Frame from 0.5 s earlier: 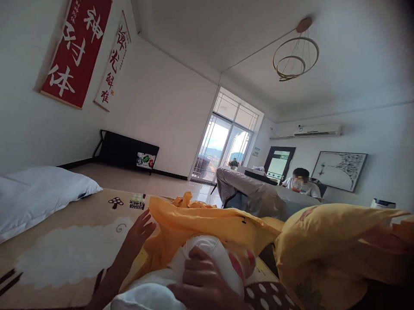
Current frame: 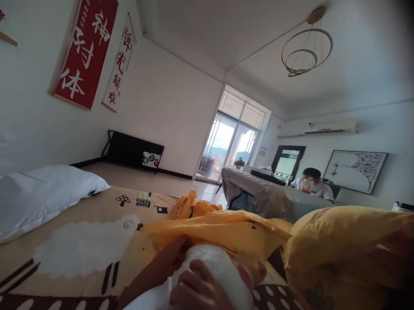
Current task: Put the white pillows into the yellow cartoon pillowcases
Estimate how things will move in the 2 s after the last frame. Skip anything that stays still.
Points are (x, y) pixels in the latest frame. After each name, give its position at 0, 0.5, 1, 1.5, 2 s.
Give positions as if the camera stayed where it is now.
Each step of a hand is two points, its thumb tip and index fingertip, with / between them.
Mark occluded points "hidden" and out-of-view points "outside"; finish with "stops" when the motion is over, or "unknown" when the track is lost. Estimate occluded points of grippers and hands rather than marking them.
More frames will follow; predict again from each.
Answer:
white pillow: (204, 277) (206, 279) (229, 298) (218, 289) (211, 275)
yellow cartoon pillowcase: (214, 228) (220, 232) (221, 235) (215, 235) (215, 225)
right hand: outside/(158, 305) (201, 280)/(197, 276) (217, 267)/(209, 265) (235, 286)/(227, 273) (200, 298)/(210, 262)

